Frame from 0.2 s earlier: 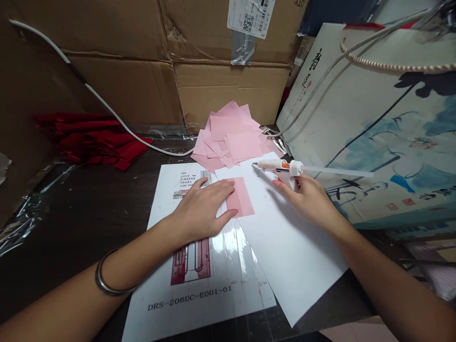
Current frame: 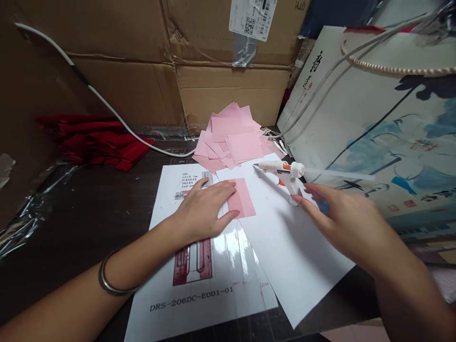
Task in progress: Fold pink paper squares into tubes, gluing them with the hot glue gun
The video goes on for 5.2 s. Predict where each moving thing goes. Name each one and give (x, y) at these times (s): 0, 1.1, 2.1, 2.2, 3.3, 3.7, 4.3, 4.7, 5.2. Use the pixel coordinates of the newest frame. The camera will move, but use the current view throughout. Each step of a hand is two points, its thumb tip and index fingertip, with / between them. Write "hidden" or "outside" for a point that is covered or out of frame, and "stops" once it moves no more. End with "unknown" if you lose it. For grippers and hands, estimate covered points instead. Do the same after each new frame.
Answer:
left hand: (237, 212)/(238, 191) (237, 213)/(238, 191) (230, 206)/(232, 190) (228, 207)/(230, 191) (226, 204)/(236, 186) (225, 203)/(234, 191) (222, 197)/(234, 184) (224, 195)/(232, 184) (226, 195)/(232, 184)
right hand: (293, 198)/(296, 191) (255, 190)/(248, 197) (244, 202)/(233, 190) (242, 204)/(233, 190) (243, 209)/(231, 197) (250, 233)/(235, 216) (249, 236)/(233, 216) (245, 239)/(235, 223) (244, 242)/(237, 223)

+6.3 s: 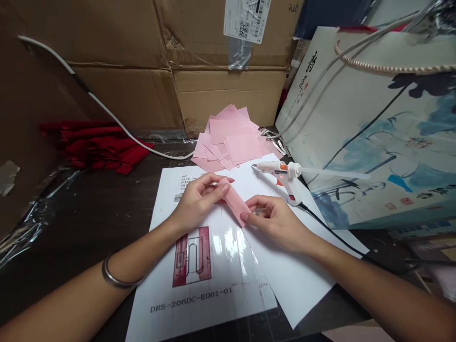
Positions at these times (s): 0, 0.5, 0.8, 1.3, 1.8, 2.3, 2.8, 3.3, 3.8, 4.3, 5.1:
folded pink paper: (235, 202) (237, 199) (238, 194) (240, 203) (243, 199) (245, 198) (245, 192) (244, 192) (242, 192) (242, 192) (234, 201)
left hand: (230, 186)/(230, 187) (228, 184)/(229, 186) (220, 176)/(219, 174) (242, 208)/(244, 204) (242, 204)/(238, 202) (240, 197)/(236, 197) (234, 191)/(234, 191) (230, 190)/(230, 191) (222, 185)/(229, 192) (221, 181)/(230, 193) (245, 212)/(240, 192)
right hand: (240, 216)/(240, 218) (245, 207)/(244, 211) (248, 206)/(246, 209) (251, 212)/(249, 198) (258, 198)/(255, 197) (260, 190)/(255, 194) (265, 185)/(263, 197) (263, 186)/(257, 194) (262, 187)/(258, 198) (264, 186)/(260, 200) (246, 197)/(239, 206)

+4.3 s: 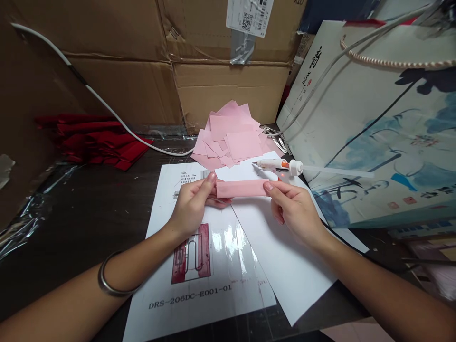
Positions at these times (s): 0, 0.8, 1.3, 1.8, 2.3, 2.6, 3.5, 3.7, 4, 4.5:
white hot glue gun: (284, 168) (284, 168) (284, 168) (284, 168) (284, 169) (288, 178) (269, 191) (268, 192) (267, 191) (264, 192)
folded pink paper: (243, 189) (234, 198) (228, 198) (230, 199) (226, 197) (224, 194) (225, 199) stops
left hand: (222, 178)/(230, 190) (245, 210)/(241, 189) (234, 202)/(235, 193) (232, 203)/(237, 195) (232, 203)/(234, 194) (229, 198)/(232, 190) (227, 197)/(228, 196) stops
right hand: (265, 183)/(261, 198) (246, 194)/(239, 204) (252, 198)/(252, 197) (284, 185)/(303, 196) (276, 175)/(274, 180) (276, 185)/(275, 193) (264, 200)/(270, 210) (262, 201)/(281, 209) (264, 202)/(279, 210) (265, 201)/(274, 208)

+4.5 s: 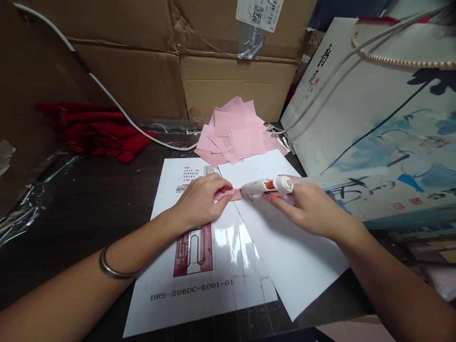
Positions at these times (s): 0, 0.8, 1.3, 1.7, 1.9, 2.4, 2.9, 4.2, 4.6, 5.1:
white hot glue gun: (270, 188) (268, 193) (291, 179) (287, 167) stops
folded pink paper: (228, 195) (228, 196) (227, 194) (229, 195) (229, 189) (245, 199) (252, 204) (257, 212) (257, 211) (256, 206)
left hand: (230, 194)/(232, 192) (230, 195)/(232, 193) (232, 196)/(233, 190) (229, 199)/(236, 192) (227, 194)/(235, 185) (237, 201)/(254, 194) (245, 207)/(258, 197) (249, 214)/(260, 213) (251, 211)/(260, 211) (252, 211)/(260, 209)
right hand: (269, 197)/(278, 205) (266, 201)/(276, 211) (279, 186)/(288, 202) (277, 171)/(273, 177) (277, 177)/(276, 176) (268, 211)/(269, 197) (266, 208)/(264, 209) (269, 215)/(261, 213) (268, 213)/(260, 212) (266, 211)/(261, 212)

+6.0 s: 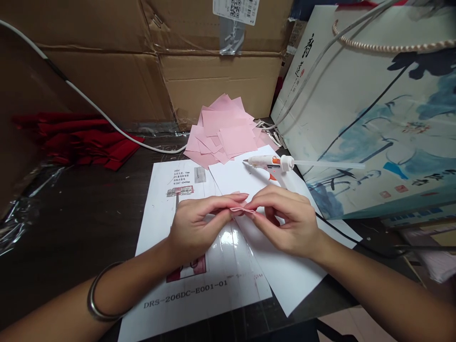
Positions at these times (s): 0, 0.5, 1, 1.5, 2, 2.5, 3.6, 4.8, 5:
folded pink paper: (241, 208) (241, 206) (239, 191) (230, 181) (230, 194) (229, 201) (239, 190) stops
left hand: (233, 210)/(244, 210) (234, 212)/(246, 209) (227, 209)/(230, 194) (238, 207)/(238, 211) (240, 204)/(239, 208) (238, 198)/(244, 198) (224, 189)/(225, 195) (223, 188)/(225, 191) (226, 188)/(228, 189)
right hand: (252, 212)/(244, 210) (253, 211)/(247, 210) (256, 208)/(250, 207) (245, 210)/(243, 200) (238, 215)/(236, 219) (227, 227)/(225, 235) (258, 179)/(256, 192) (257, 181)/(253, 189) (258, 181)/(255, 184)

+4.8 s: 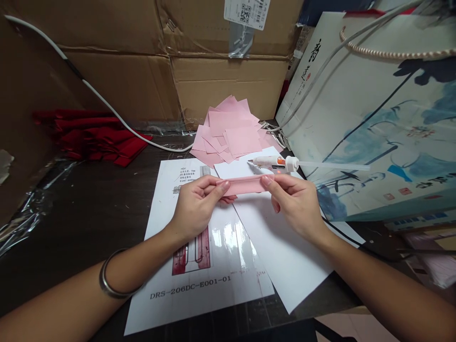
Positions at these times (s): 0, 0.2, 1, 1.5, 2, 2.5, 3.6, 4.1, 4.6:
folded pink paper: (244, 186) (245, 188) (243, 192) (241, 224) (245, 238) (242, 236) (245, 229) stops
left hand: (229, 185)/(230, 188) (232, 186)/(234, 187) (225, 189)/(230, 198) (242, 204)/(244, 208) (240, 202)/(239, 218) (241, 204)/(240, 218) (246, 207)/(246, 211) (245, 204)/(243, 206) (246, 206)/(244, 206)
right hand: (263, 179)/(259, 187) (263, 179)/(260, 182) (261, 186)/(258, 181) (247, 208)/(249, 208) (245, 210)/(251, 216) (246, 209)/(249, 220) (246, 208)/(251, 214) (245, 208)/(251, 209) (245, 207)/(249, 211)

